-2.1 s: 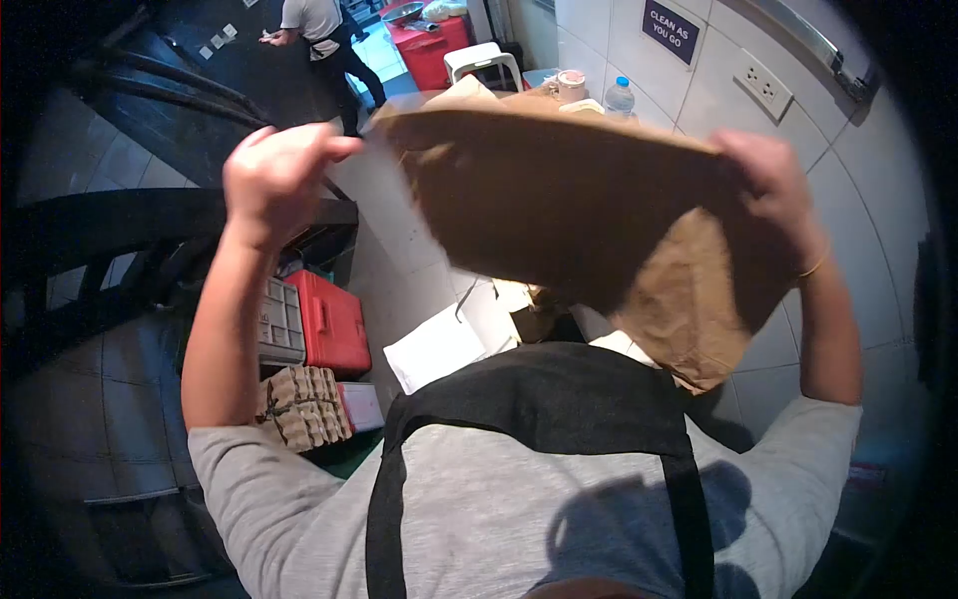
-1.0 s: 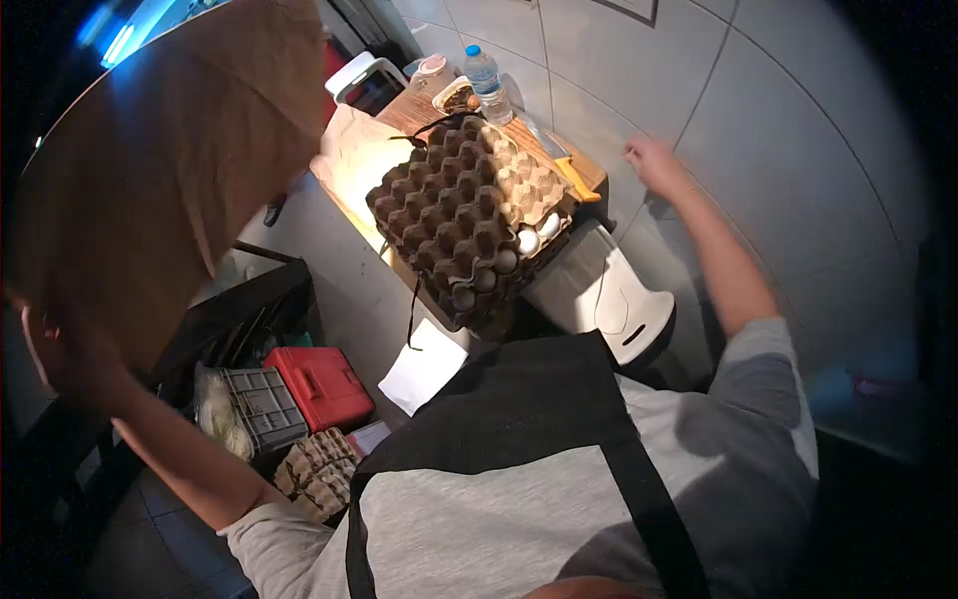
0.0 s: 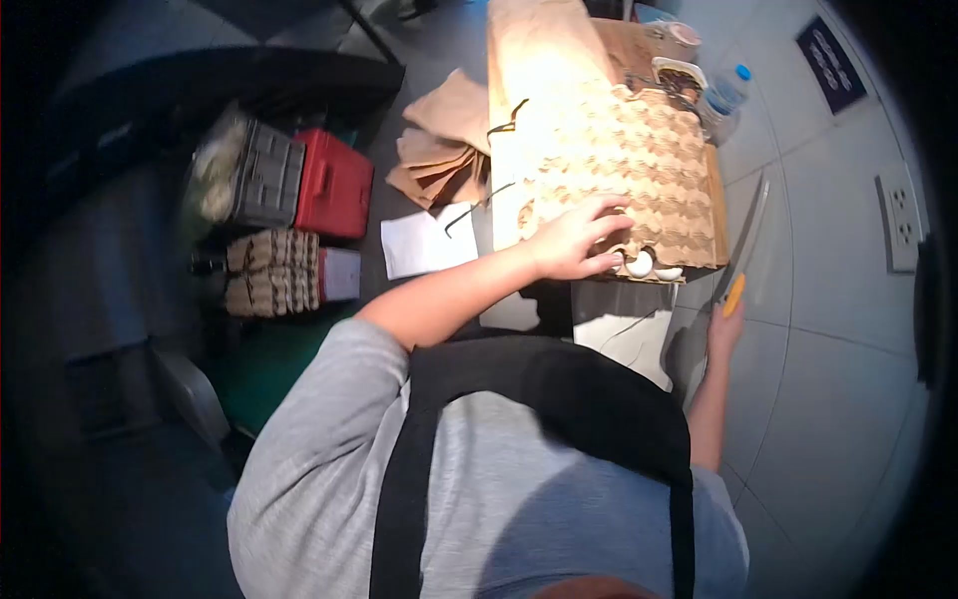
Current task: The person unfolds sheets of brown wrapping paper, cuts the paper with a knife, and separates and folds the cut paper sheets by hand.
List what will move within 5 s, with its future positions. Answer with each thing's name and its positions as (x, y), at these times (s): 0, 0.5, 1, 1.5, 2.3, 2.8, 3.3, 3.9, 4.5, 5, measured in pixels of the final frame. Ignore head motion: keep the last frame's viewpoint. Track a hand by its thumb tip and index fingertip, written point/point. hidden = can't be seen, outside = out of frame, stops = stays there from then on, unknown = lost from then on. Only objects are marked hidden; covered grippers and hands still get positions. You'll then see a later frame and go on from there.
yellow-handled knife: (744, 258) (704, 160) (610, 137) (586, 111) (548, 73) hidden hidden hidden hidden hidden
cut brown paper sheets: (454, 105) (454, 105) (454, 105) (454, 105) (454, 105) (454, 105) (454, 105) (545, 83) (449, 88) (440, 85)
cut brown paper sheets: (443, 162) (443, 162) (443, 162) (443, 162) (443, 162) (443, 162) (443, 162) (443, 162) (443, 162) (489, 130)
left hand: (616, 260)/(632, 222) (394, 239)/(395, 213) (320, 300)/(320, 297) (327, 262)/(327, 258) (257, 84)/(257, 96) (349, 179)/(348, 172) (379, 154)/(385, 154) (408, 107)/(408, 112) (418, 98)/(412, 104) (438, 91)/(428, 85)
right hand: (719, 301)/(731, 298) (709, 226)/(739, 217) (624, 189)/(644, 159) (473, 36)/(470, 11) (420, 120)/(433, 115) (496, 93)/(509, 87) (505, 94)/(517, 91) (507, 96)/(522, 92) (424, 109)/(422, 101) (481, 105)/(489, 106)

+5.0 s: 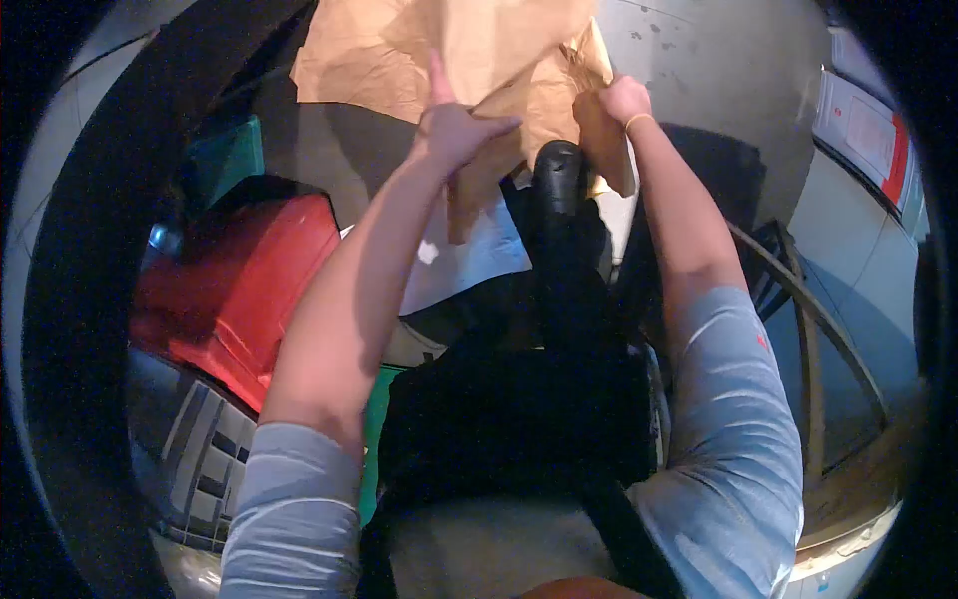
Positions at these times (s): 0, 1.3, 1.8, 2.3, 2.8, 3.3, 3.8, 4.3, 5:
cut brown paper sheets: (498, 75) (306, 222) (300, 174) (330, 168) (364, 157) (372, 181) (372, 218) (359, 238) (243, 307)
cut brown paper sheets: (359, 57) (359, 57) (413, 66) (406, 67) (375, 70) (357, 93) (359, 105) (368, 110) hidden
left hand: (502, 116)/(445, 57) (326, 294)/(263, 288) (309, 269)/(258, 234) (333, 223)/(325, 196) (353, 188)/(348, 158) (365, 215)/(363, 183) (370, 245)/(370, 214) (367, 258)/(365, 228) (247, 252)/(239, 244)
right hand: (593, 91)/(608, 87) (482, 11)/outside (478, 39)/(497, 25) (448, 70)/(459, 48) (435, 82)/(467, 59) (401, 119)/(417, 100) (397, 140)/(409, 132) (381, 133)/(386, 127) (412, 163)/(422, 145)

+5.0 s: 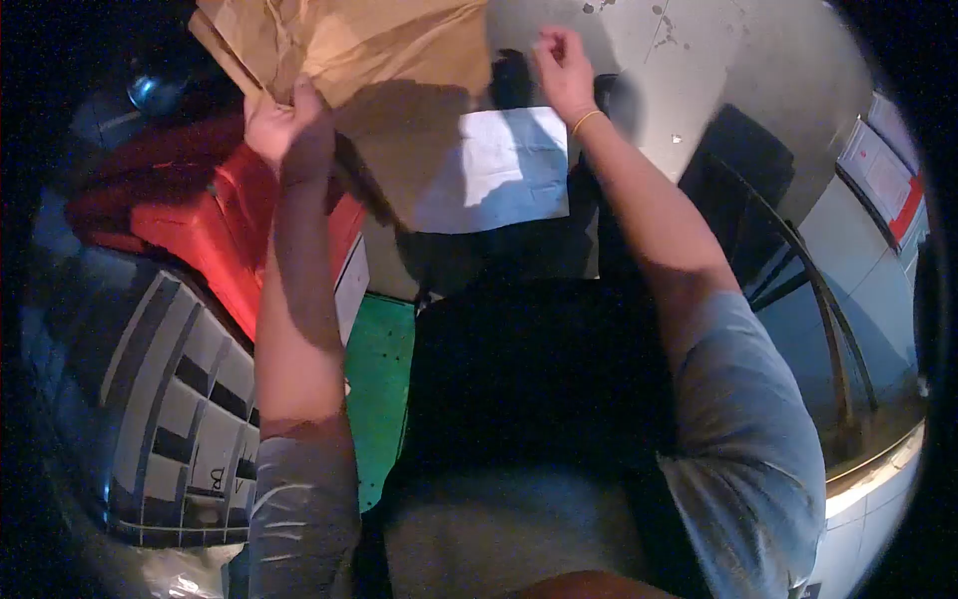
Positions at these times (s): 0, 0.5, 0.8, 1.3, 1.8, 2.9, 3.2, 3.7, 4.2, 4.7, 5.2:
yellow-handled knife: hidden hidden hidden hidden (720, 584) (720, 584) (720, 584) (720, 584) outside outside outside
white paper sheet: (494, 171) (486, 172) (490, 172) (487, 192) hidden (740, 590) (758, 590) (771, 563) outside stops
cut brown paper sheets: (359, 82) (348, 116) (354, 125) (350, 144) (439, 376) outside outside outside outside outside outside
left hand: (304, 77)/(291, 68) (319, 148)/(312, 136) (329, 174)/(320, 159) (329, 214)/(318, 201) (336, 432)/(317, 401) unknown
right hand: (534, 47)/(545, 34) (532, 143)/(554, 130) (529, 144)/(562, 120) (524, 161)/(526, 157) unknown

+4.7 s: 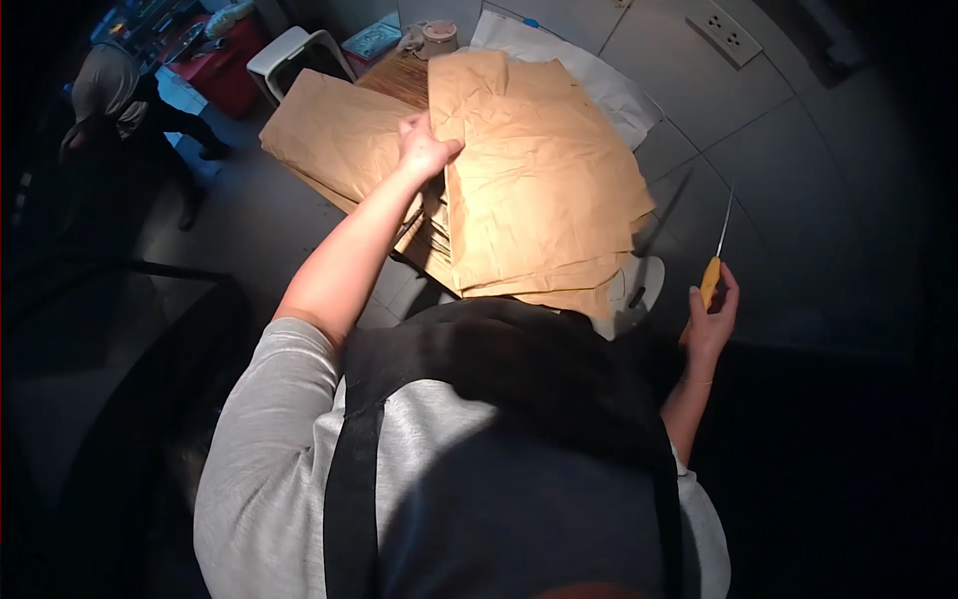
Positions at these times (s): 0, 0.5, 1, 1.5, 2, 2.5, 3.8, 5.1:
yellow-handled knife: (718, 252) (640, 245) (330, 152) (370, 153) stops
cut brown paper sheets: (539, 180) (507, 183) (450, 170) (436, 162) (494, 191) (551, 230) (555, 207) (605, 183)
left hand: (453, 139)/(431, 118) (419, 169)/(424, 178) (346, 137)/(353, 139) (402, 161)/(383, 121) (466, 246)/(480, 187) (446, 179)/(438, 151) (352, 180)/(371, 214) (316, 139)/(316, 119)
right hand: (695, 288)/(721, 267) (619, 298)/(652, 268) (358, 246)/(353, 186) (458, 256)/(448, 230) (554, 215)/(572, 188) (654, 171)/(641, 129) (591, 171)/(602, 182) (805, 260)/(796, 240)

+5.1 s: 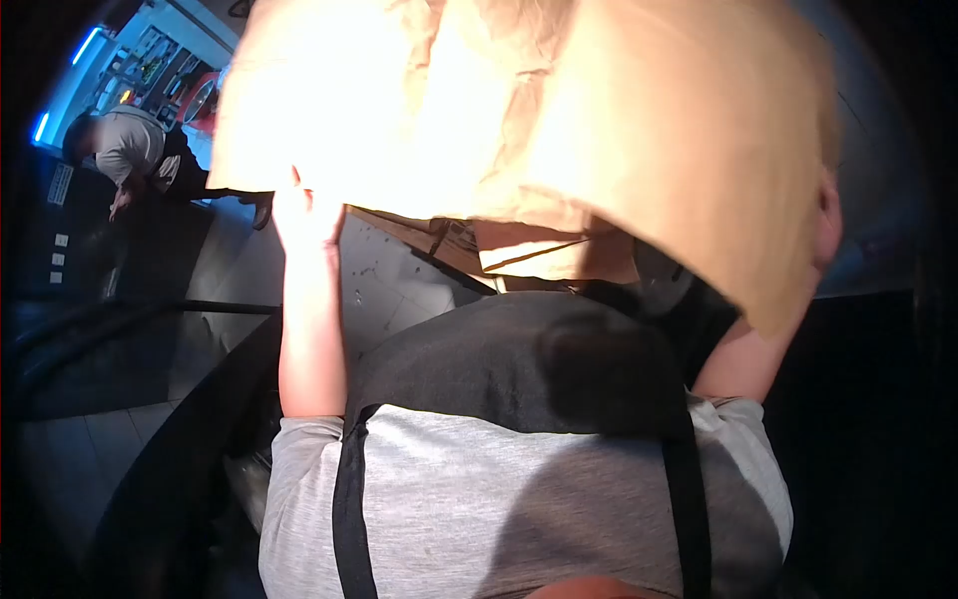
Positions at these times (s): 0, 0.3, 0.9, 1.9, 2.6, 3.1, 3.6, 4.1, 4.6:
cut brown paper sheets: (524, 127) (493, 150) (502, 163) (496, 159) (541, 169) (535, 173) (539, 161) (551, 165) (537, 174)
left hand: (307, 166)/(305, 149) (331, 187)/(351, 174) (392, 161)/(406, 171) (368, 176)/(369, 156) (521, 253)/(544, 212) (404, 217)/(378, 183) (519, 240)/(518, 206) (478, 201)/(470, 185) (532, 289)/(540, 254)
right hand: (821, 176)/(805, 155) (609, 133)/(608, 105) (569, 160)/(575, 130) (677, 155)/(680, 143) (832, 331)/(844, 322) (820, 297)/(827, 278) (814, 285)/(821, 266) (803, 276)/(809, 255) (622, 134)/(619, 117)

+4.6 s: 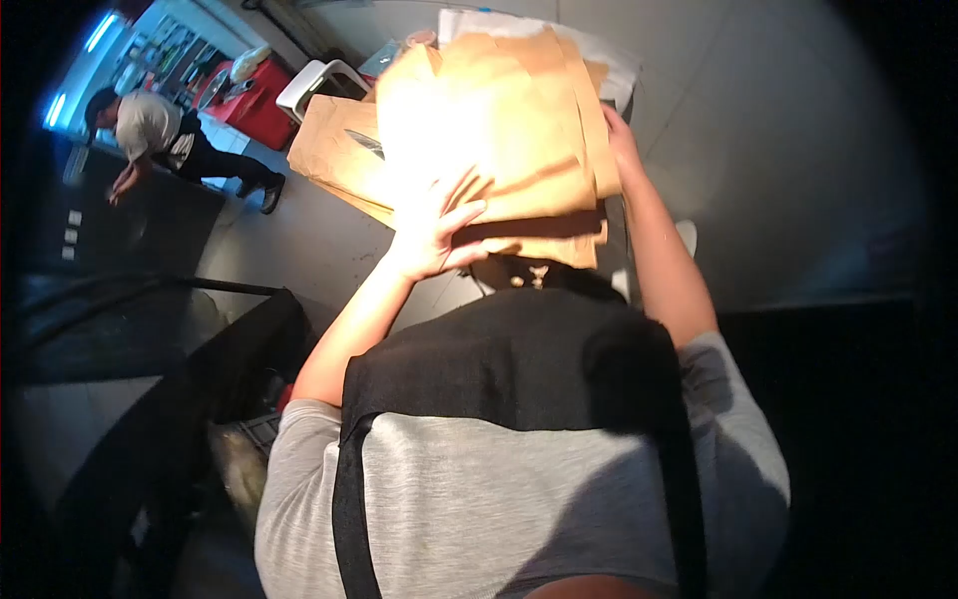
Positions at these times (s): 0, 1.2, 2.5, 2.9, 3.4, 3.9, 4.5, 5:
cut brown paper sheets: (501, 142) outside (502, 154) (497, 157) (502, 158) (495, 156) (484, 159) (504, 152)
left hand: (486, 238)/(489, 201) (347, 80)/(359, 34) (409, 181)/(387, 155) (410, 168)/(398, 164) (398, 146)/(403, 159) (392, 140)/(390, 147) (378, 181)/(380, 164) (455, 153)/(439, 139)
right hand: (591, 111)/(592, 98) (629, 31)/outside (613, 244)/(611, 249) (619, 143)/(625, 154) (620, 141)/(624, 162) (608, 121)/(623, 144) (600, 176)/(612, 166) (514, 222)/(506, 212)

